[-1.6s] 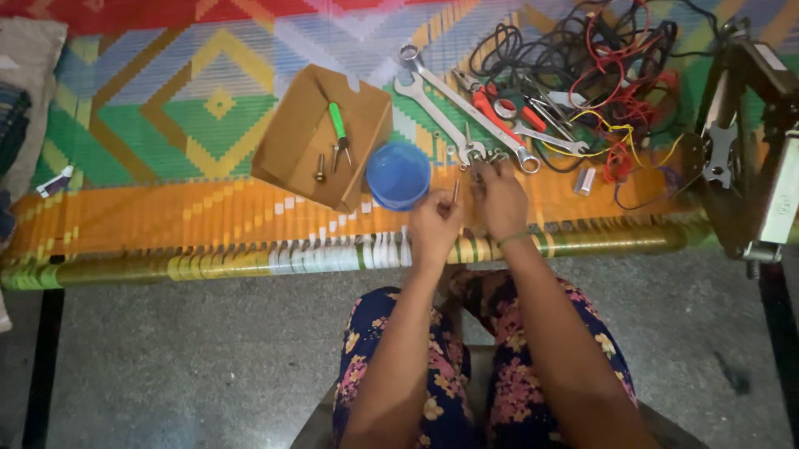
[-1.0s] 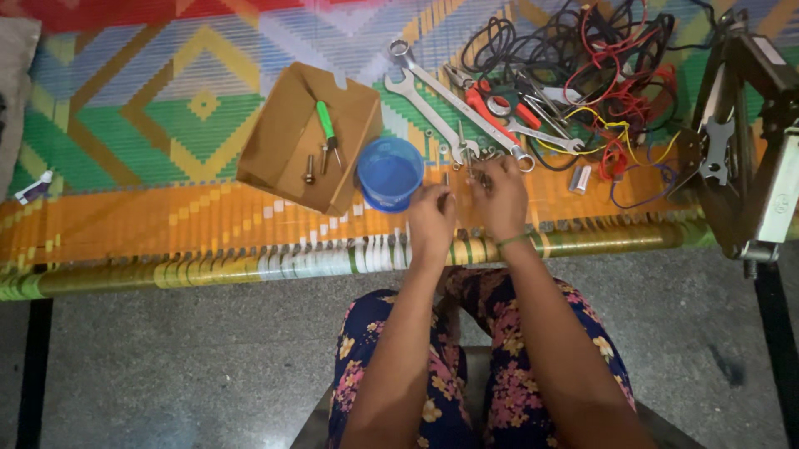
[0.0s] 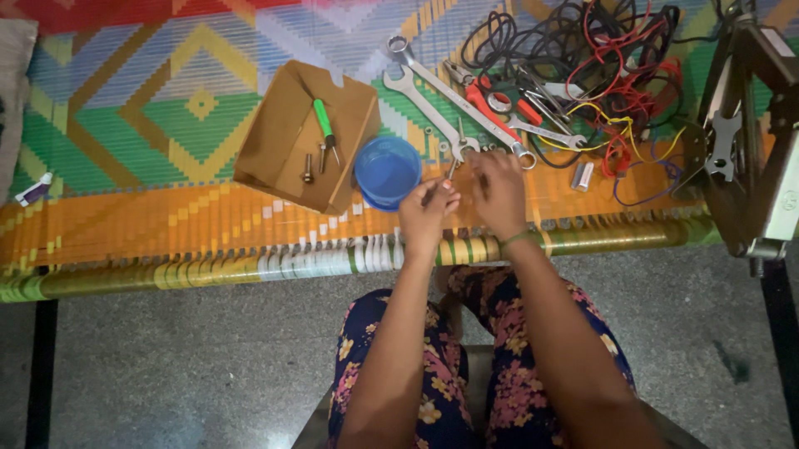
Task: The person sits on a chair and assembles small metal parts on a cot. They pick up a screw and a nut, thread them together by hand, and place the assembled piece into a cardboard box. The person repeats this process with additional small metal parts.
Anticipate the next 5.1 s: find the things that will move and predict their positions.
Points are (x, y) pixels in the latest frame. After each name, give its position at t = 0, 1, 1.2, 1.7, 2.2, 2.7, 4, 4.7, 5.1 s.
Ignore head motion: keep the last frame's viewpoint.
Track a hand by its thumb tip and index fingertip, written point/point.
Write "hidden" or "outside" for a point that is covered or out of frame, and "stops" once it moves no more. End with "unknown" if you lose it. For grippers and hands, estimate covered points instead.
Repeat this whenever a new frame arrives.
long silver bolt: (449, 175) (463, 181) (463, 180) (465, 183) (467, 183) (468, 186) (471, 187) (466, 184) (463, 181)
left hand: (445, 182)/(447, 179) (450, 187)/(451, 177) (449, 188)/(450, 178) (453, 189)/(454, 177) (454, 189)/(455, 178) (456, 190)/(459, 179) (460, 192)/(460, 182) (453, 188)/(455, 180) (444, 183)/(451, 183)
right hand: (476, 178)/(468, 157) (479, 173)/(475, 167) (481, 175)/(476, 169) (479, 178)/(480, 172) (482, 181)/(483, 171) (483, 178)/(483, 179) (485, 163)/(485, 189) (485, 178)/(478, 179) (499, 171)/(492, 161)

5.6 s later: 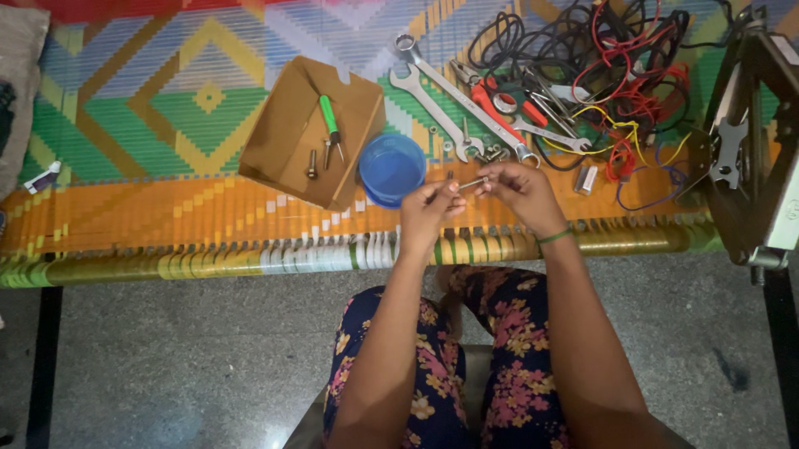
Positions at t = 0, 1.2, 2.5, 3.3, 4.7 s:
right hand: (488, 186)/(480, 174) (494, 171)/(488, 163) (493, 180)/(484, 169) (493, 181)/(489, 171) (540, 154)/(497, 185)

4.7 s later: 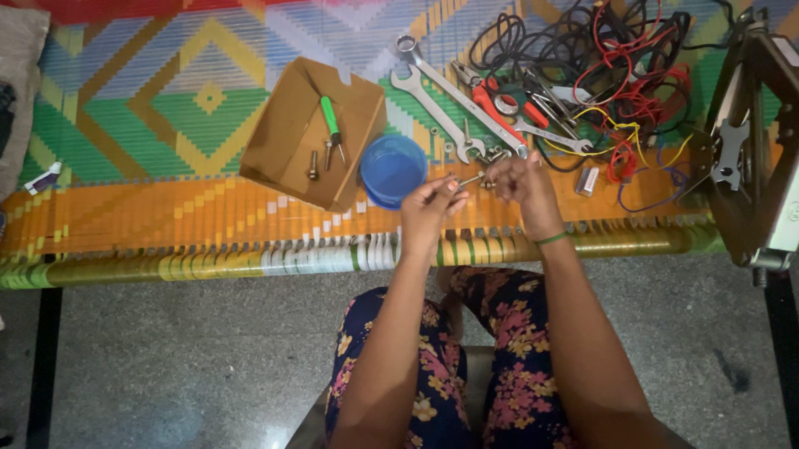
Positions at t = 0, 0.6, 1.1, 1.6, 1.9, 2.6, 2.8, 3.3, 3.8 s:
right hand: (542, 154)/(497, 185) (549, 150)/(501, 182) (533, 151)/(504, 200) (532, 154)/(494, 183) (534, 154)/(494, 185) (531, 159)/(492, 182) (537, 151)/(508, 199) (499, 160)/(488, 181) (500, 165)/(490, 187)

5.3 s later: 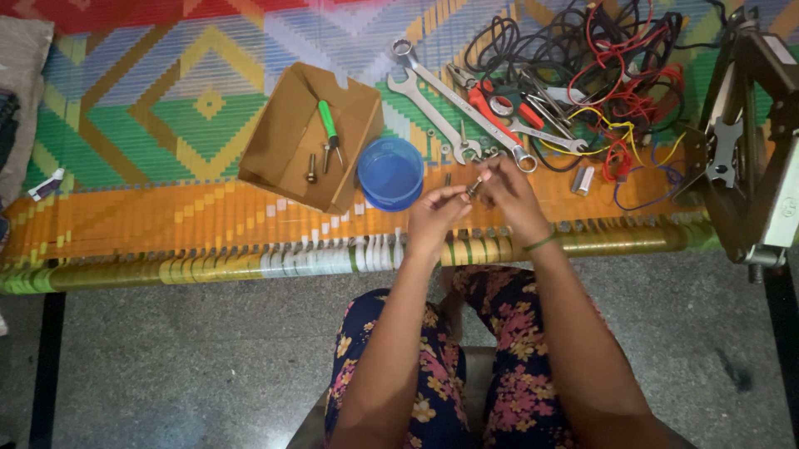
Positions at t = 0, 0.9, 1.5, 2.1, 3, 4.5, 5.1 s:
right hand: (485, 174)/(481, 177) (481, 189)/(483, 187) (490, 182)/(487, 179) (489, 176)/(486, 197) (483, 194)/(482, 195) stops

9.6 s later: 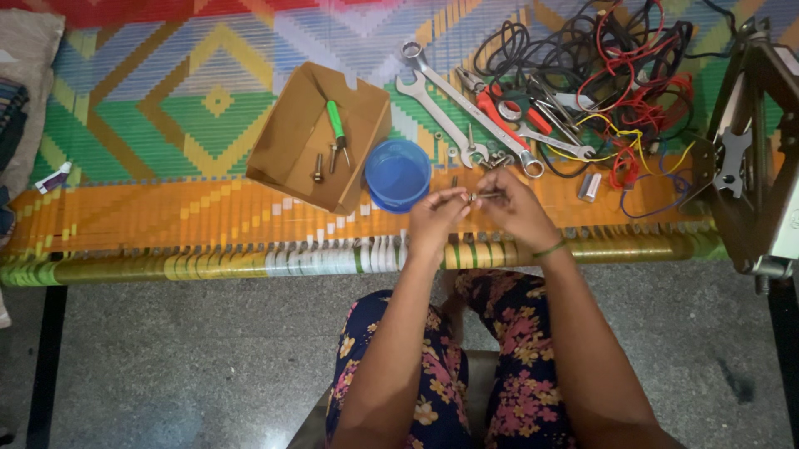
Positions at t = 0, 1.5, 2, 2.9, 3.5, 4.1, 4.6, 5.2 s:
long silver bolt: (484, 196) (480, 200) (485, 196) (480, 195) (477, 191) (478, 192) (481, 194) (468, 191)
small metal nut: (473, 197) (479, 200) (484, 196) (478, 195) (476, 192) hidden hidden (455, 191)
left hand: (464, 201)/(466, 194) (470, 202)/(476, 189) (472, 202)/(479, 187) (464, 203)/(479, 180) (470, 195)/(470, 186) (474, 194)/(472, 192) (479, 202)/(478, 187) (451, 193)/(451, 180)
right hand: (482, 202)/(480, 191) (482, 191)/(476, 208) (486, 185)/(481, 204) (484, 185)/(476, 199) (481, 181)/(478, 201) (482, 178)/(478, 198) (481, 181)/(477, 198) (494, 179)/(472, 179)

